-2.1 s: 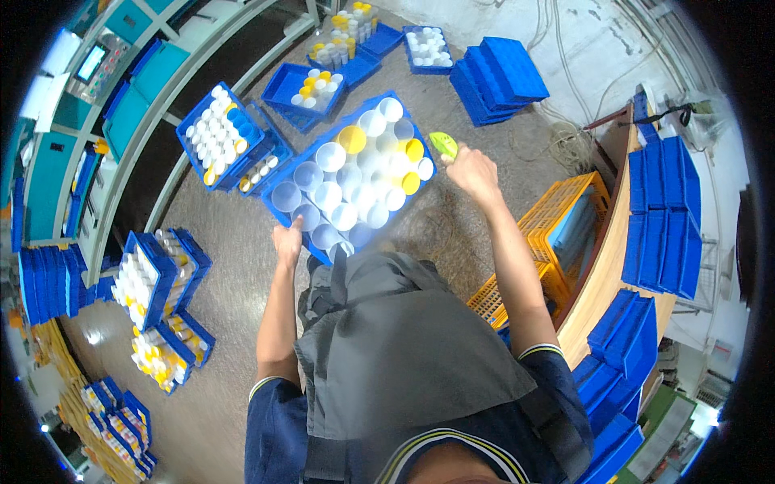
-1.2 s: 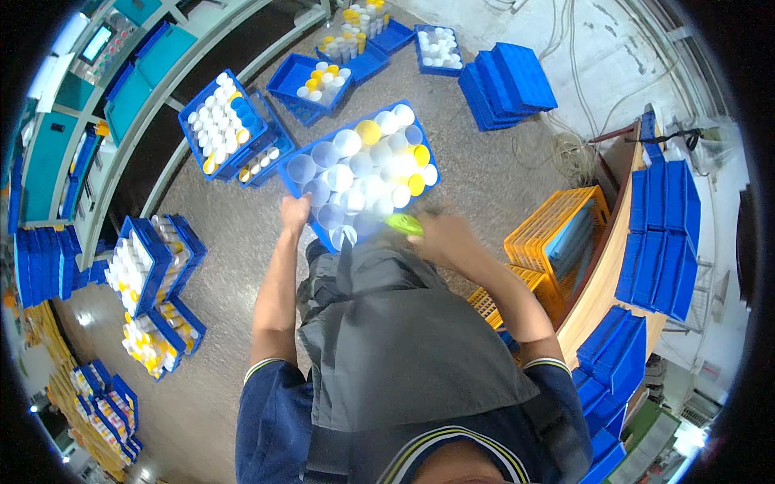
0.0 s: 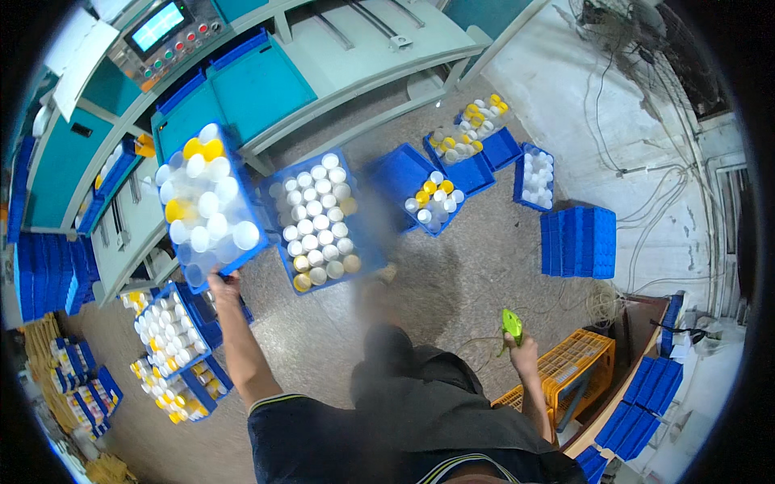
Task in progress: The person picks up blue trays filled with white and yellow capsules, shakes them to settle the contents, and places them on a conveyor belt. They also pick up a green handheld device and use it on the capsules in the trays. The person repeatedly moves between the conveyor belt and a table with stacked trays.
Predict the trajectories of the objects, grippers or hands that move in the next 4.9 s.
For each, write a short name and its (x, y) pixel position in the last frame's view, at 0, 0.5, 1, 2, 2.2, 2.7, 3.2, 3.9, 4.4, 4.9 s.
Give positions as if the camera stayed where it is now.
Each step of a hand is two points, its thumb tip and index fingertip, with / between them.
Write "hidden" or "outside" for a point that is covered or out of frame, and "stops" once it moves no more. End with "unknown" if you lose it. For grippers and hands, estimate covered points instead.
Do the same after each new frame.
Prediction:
blue tray full of white and yellow cups: (208, 203) (181, 131) stops
green air blow gun: (512, 325) (504, 304) (553, 286) (534, 307) (539, 301) (557, 297) (578, 312) (560, 375) (557, 395) (570, 399)
blue tray of white cups: (535, 178) (535, 178) (535, 178) (535, 178) (535, 181) (535, 181) (558, 239) (537, 339) (512, 382) (505, 403)
left hand: (217, 263)/(223, 259) (254, 172)/(247, 176) (683, 191)/(717, 151) (530, 208)/(520, 213) (520, 202)/(516, 210) (512, 189)/(511, 194) (526, 249)/(514, 249) (497, 338)/(484, 331) (462, 395)/(451, 393) (447, 420)/(441, 418)
right hand: (507, 336)/(516, 333) (500, 321)/(519, 304) (538, 292)/(545, 279) (533, 300)/(529, 304) (539, 295)/(535, 302) (557, 292)/(550, 295) (582, 319)/(576, 317) (559, 383)/(561, 380) (556, 404)/(559, 399) (568, 408)/(572, 400)

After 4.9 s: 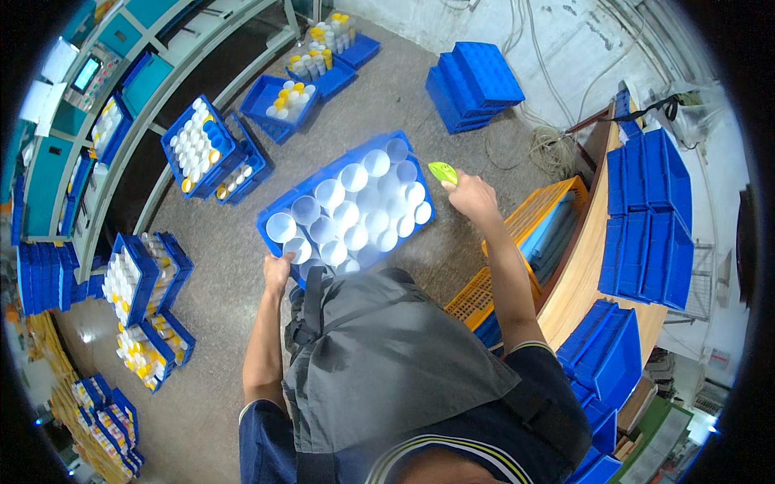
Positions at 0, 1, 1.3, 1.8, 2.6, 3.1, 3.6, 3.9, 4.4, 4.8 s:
green air blow gun: (443, 173) (397, 206) (381, 220) (343, 228) (341, 273) (370, 240) (398, 207) (412, 190) (424, 200) (415, 216)
blue tray of white cups: (348, 208) (346, 222) (344, 225) (340, 229) (311, 223) (312, 219) (313, 219) (315, 219) (314, 214) (314, 209)
left hand: (291, 252)/(291, 256) (301, 251)/(294, 253) (303, 246)/(286, 239) (304, 246)/(287, 238) (285, 250)/(285, 256) (282, 261)/(281, 268) (278, 271)/(280, 273) (276, 275)/(277, 274) stops
right hand: (447, 184)/(457, 180) (402, 218)/(416, 210) (386, 231)/(400, 221) (351, 243)/(367, 233) (349, 280)/(362, 274) (375, 251)/(390, 246) (402, 216)/(416, 211) (416, 200)/(430, 198) (428, 210)/(441, 208) (421, 228)/(435, 221)

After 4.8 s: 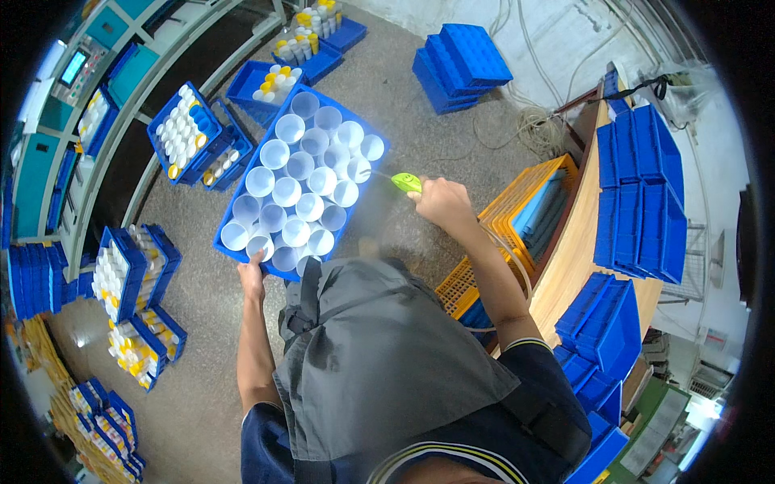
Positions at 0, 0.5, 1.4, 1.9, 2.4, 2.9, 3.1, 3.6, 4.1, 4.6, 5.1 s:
green air blow gun: (407, 183) (384, 192) (374, 227) (348, 217) (239, 195) (224, 117) (205, 81) (222, 55) (194, 104) (172, 125) (156, 142)
blue tray of white cups: (303, 181) (296, 173) (299, 159) (277, 165) (229, 174) (196, 184) (179, 177) (146, 118) (141, 74) (127, 67) (127, 67)
left hand: (260, 250)/(261, 249) (259, 232)/(261, 232) (266, 202)/(263, 211) (254, 211)/(255, 219) (216, 220)/(205, 232) (173, 237)/(180, 240) (157, 231)/(161, 231) (137, 161)/(143, 162) (138, 85)/(149, 90) (94, 95)/(93, 87) (83, 99)/(84, 92)
right hand: (414, 194)/(428, 188) (392, 202)/(405, 196) (383, 236)/(398, 228) (359, 227)/(372, 214) (246, 202)/(256, 188) (226, 119)/(237, 104) (209, 85)/(219, 74) (220, 61)/(231, 52) (185, 112)/(199, 110) (162, 135)/(173, 134) (146, 150)/(158, 150)

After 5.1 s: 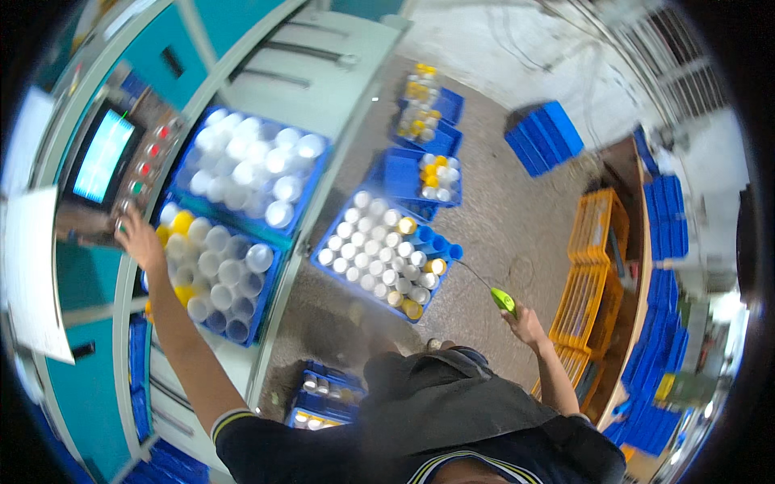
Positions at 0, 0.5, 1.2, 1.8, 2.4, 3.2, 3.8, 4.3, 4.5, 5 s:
green air blow gun: (504, 301) (532, 331) (594, 339) (643, 267) (642, 286) hidden hidden (649, 280) stops
blue tray partly filled with cups: (424, 177) (424, 177) (424, 177) (424, 177) (424, 177) (421, 181) (441, 180) (541, 221) (581, 276) (593, 408)
left hand: (145, 231)/(136, 214) (425, 299)/(423, 279) (428, 299)/(422, 296) (551, 221)/(543, 215) (529, 301)/(524, 298) (392, 200)/(378, 196) (411, 199)/(403, 203) (523, 244)/(513, 241) (564, 283)/(556, 277) (619, 357)/(613, 355)
right hand: (505, 314)/(512, 308) (525, 341)/(540, 330) (583, 341)/(583, 335) (639, 281)/(640, 283) (638, 290)/(641, 294) (564, 265)/(562, 261) (554, 269)/(552, 269) (546, 279)/(538, 281) (574, 306)/(562, 308) (580, 417)/(573, 417)

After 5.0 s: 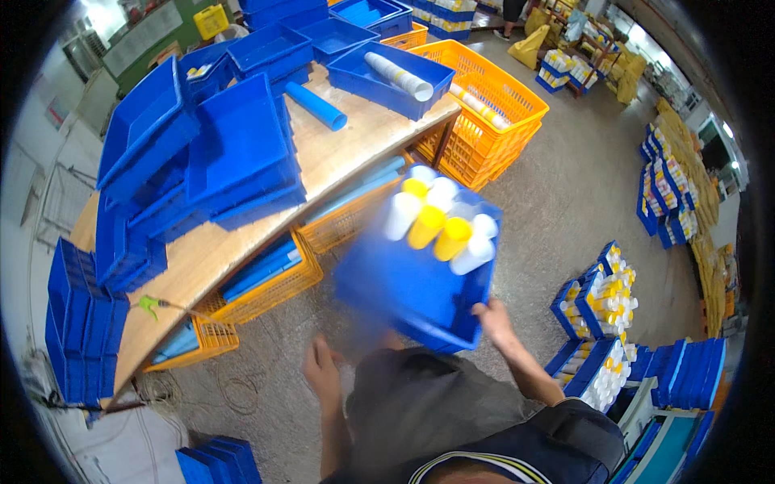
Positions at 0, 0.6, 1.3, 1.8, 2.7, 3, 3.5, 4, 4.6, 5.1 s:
blue tray partly filled with cups: (421, 260) (458, 99) (380, 83) (359, 130) stops
stack of blue cups: (316, 105) (309, 105) (219, 119) (240, 135) stops
long stack of white cups: (398, 75) (398, 75) (398, 75) (398, 75) (400, 72) (368, 89) (423, 202) (424, 185) (426, 189) (436, 177)
left hand: (325, 339)/(328, 337) (348, 126)/(337, 121) (250, 142)/(221, 137) (334, 135)/(330, 130) (389, 109)/(384, 114) (308, 59)/(294, 79) (359, 133)/(378, 129) (372, 123)/(392, 122) (371, 144)/(392, 152) (394, 132)/(416, 142)
right hand: (473, 308)/(473, 307) (548, 148)/(542, 150) (448, 76)/(439, 81) (415, 116)/(409, 111) (401, 71)/(397, 71) (395, 73)/(370, 73) (351, 130)/(346, 148) (376, 119)/(373, 142) (370, 132)/(367, 153) (390, 114)/(383, 135)

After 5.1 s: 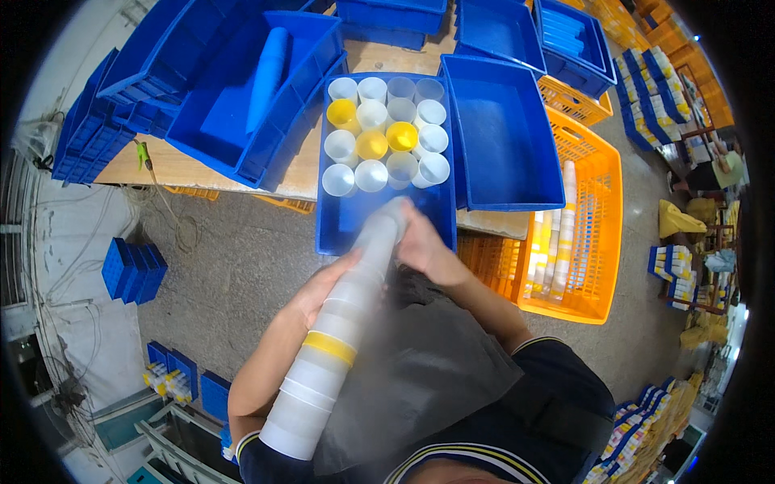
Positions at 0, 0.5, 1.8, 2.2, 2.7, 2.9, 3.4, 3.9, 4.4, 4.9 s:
blue tray partly filled with cups: (386, 163) (386, 163) (386, 163) (386, 163) (386, 163) (386, 163) (386, 163) (386, 163) (386, 163) (366, 199)
long stack of white cups: (339, 327) (327, 325) (302, 329) (327, 346) (308, 333) (313, 337) (264, 356) (265, 340) (307, 282) (406, 160)
translucent white cup: hidden hidden (339, 212) (335, 207) (335, 207) (335, 207) (335, 207) (335, 207) (335, 207) (316, 217)
translucent white cup: hidden hidden hidden (418, 237) (428, 236) (432, 236) (432, 236) (432, 236) (432, 236) (386, 289)
translucent white cup: hidden hidden hidden hidden (399, 237) (383, 242) (383, 242) (383, 242) (383, 242) (358, 277)
translucent white cup: hidden hidden hidden hidden hidden hidden (400, 209) (382, 223) (365, 236) (338, 257)
yellow cup: hidden hidden hidden hidden hidden hidden (286, 308) (331, 236) (334, 230) (306, 248)
left hand: (353, 248)/(380, 269) (338, 257)/(363, 273) (294, 292)/(314, 279) (344, 311)/(357, 313) (308, 308)/(332, 287) (318, 311)/(343, 302) (271, 333)/(300, 314) (275, 318)/(303, 309) (293, 290)/(324, 272) (326, 269)/(337, 270)
right hand: (401, 205)/(375, 217) (392, 211)/(364, 225) (344, 220)/(341, 216) (409, 254)/(413, 220) (395, 249)/(409, 207) (361, 290)/(340, 270) (381, 229)/(402, 187) (338, 253)/(330, 224) (355, 304)/(348, 245) (432, 159)/(443, 119)

